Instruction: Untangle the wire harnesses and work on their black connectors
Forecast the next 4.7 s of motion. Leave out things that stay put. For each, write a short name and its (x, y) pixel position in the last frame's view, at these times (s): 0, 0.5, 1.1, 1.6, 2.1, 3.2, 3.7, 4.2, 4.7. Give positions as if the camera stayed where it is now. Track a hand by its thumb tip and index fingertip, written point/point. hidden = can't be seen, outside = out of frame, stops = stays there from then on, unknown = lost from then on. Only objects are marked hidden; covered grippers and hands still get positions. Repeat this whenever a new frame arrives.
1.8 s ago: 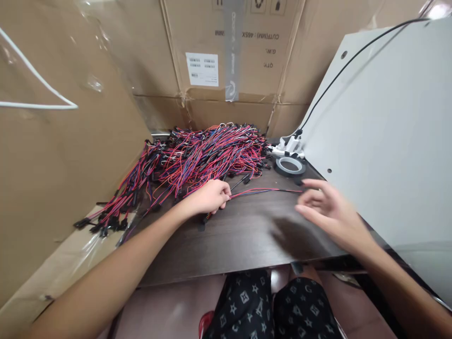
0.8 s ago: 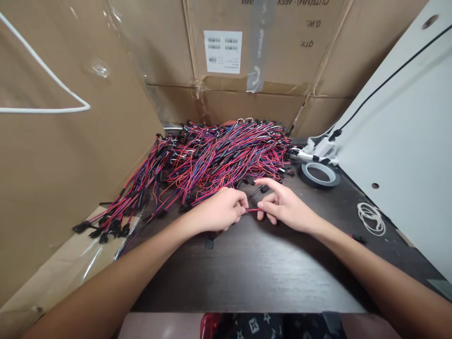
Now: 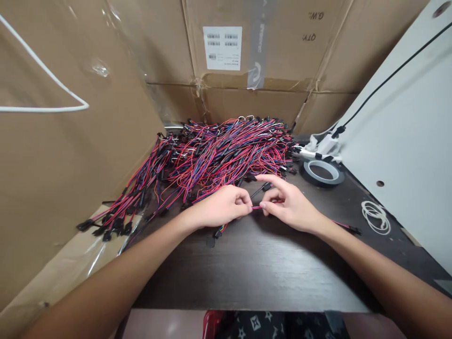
red and black wire harness: (256, 207) (255, 207) (254, 211) (256, 210) (258, 208) (263, 219) stops
left hand: (250, 210)/(250, 214) (249, 208)/(247, 214) (248, 210)/(250, 217) (251, 209)/(254, 214) (253, 208)/(255, 214) (256, 220)/(258, 227) (258, 224)/(261, 231) (259, 224)/(262, 232) (257, 220)/(259, 227)
right hand: (264, 205)/(253, 181) (262, 205)/(254, 176) (258, 210)/(250, 181) (260, 208)/(256, 179) (259, 206)/(257, 179) (268, 221)/(271, 220) (270, 227)/(272, 226) (270, 228)/(272, 226) (268, 224)/(266, 220)

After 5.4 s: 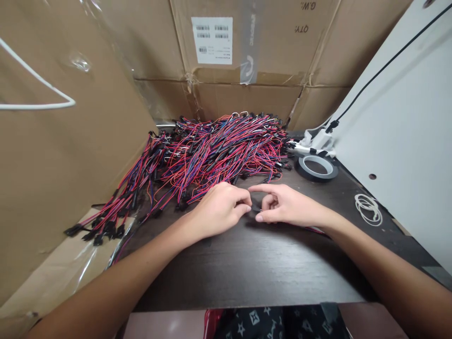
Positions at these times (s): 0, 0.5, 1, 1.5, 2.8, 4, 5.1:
red and black wire harness: (254, 211) (255, 201) (254, 202) (256, 207) (255, 201) (256, 194) (252, 198)
left hand: (248, 208)/(249, 214) (247, 202)/(247, 207) (248, 202)/(249, 207) (252, 206)/(255, 208) (257, 201)/(253, 199) (255, 196)/(250, 202) (248, 197)/(244, 193)
right hand: (256, 219)/(246, 192) (262, 206)/(254, 194) (259, 202)/(256, 206) (260, 207)/(260, 213) (262, 200)/(261, 205) (263, 195)/(254, 185) (256, 200)/(254, 204)

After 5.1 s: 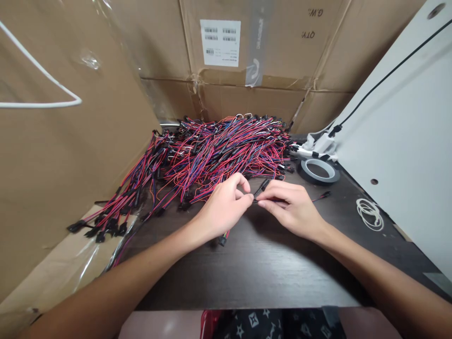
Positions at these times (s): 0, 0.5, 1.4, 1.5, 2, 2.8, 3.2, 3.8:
red and black wire harness: (255, 199) (258, 203) (256, 208) (257, 207) (257, 204) (257, 198) (257, 200) (255, 203)
left hand: (251, 198)/(247, 194) (255, 204)/(256, 210) (256, 209)/(252, 222) (255, 208)/(255, 222) (256, 204)/(252, 219) (254, 202)/(255, 204) (255, 201)/(252, 210) (252, 205)/(253, 212)
right hand: (260, 201)/(257, 205) (260, 202)/(260, 207) (262, 210)/(258, 214) (261, 206)/(260, 212) (262, 206)/(259, 203) (260, 200)/(258, 204) (262, 204)/(256, 203) (256, 204)/(259, 215)

